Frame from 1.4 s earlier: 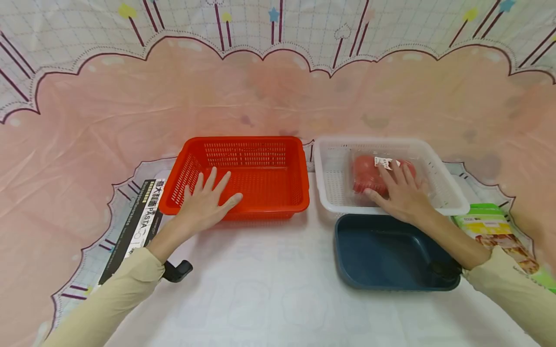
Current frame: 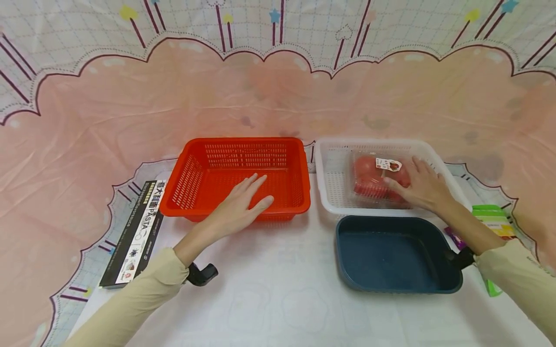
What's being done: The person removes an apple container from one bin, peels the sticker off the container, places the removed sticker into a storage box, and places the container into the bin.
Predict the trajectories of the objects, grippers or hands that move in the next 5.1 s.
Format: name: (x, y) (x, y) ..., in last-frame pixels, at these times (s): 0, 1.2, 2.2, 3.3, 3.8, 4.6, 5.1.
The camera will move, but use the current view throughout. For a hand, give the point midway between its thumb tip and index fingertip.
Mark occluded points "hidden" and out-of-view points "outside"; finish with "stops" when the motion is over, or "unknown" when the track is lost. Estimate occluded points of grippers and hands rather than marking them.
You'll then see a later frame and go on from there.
left hand: (264, 187) (317, 193) (336, 204) (327, 187) stops
right hand: (386, 169) (402, 159) (408, 159) (404, 166) stops

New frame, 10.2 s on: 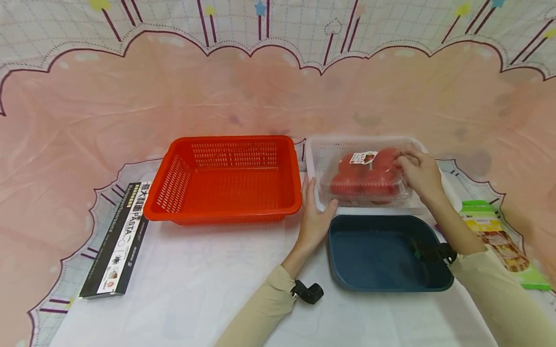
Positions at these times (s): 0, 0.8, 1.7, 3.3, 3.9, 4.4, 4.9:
clear plastic container of red fruit: (367, 174) (368, 173) (377, 172) (382, 169) (386, 167) stops
right hand: (390, 155) (394, 160) (410, 163) (421, 162) (426, 161) stops

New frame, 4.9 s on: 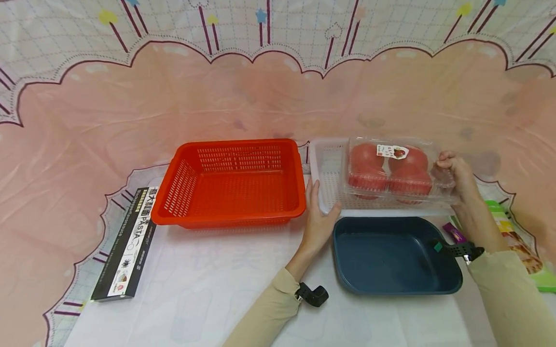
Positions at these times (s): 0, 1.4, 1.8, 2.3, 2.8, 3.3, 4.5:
clear plastic container of red fruit: (392, 170) (388, 170) (387, 169) (377, 166) (368, 164) (354, 163) (306, 189)
left hand: (323, 190) (352, 155) (350, 154) (341, 151) (331, 147) (316, 144) (258, 176)
right hand: (433, 160) (429, 160) (426, 158) (418, 158) (408, 159) (395, 157) (349, 183)

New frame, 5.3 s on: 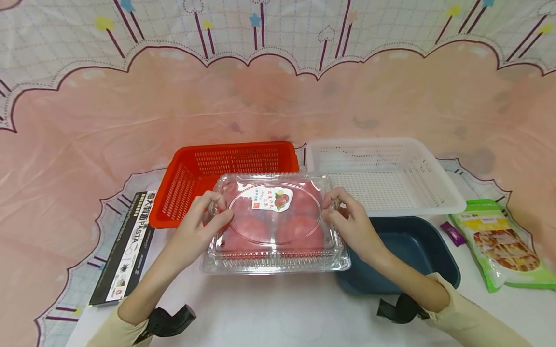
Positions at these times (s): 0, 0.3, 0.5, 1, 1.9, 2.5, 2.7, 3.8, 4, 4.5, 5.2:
clear plastic container of red fruit: (275, 221) (266, 237) (262, 252) (254, 279) (249, 278) stops
left hand: (224, 211) (215, 229) (211, 243) (207, 271) (207, 272) (208, 263) (210, 250) (214, 239) stops
right hand: (321, 210) (312, 224) (308, 238) (293, 263) (282, 265) (280, 256) (279, 254) (263, 253) (251, 251) (227, 253) (231, 254)

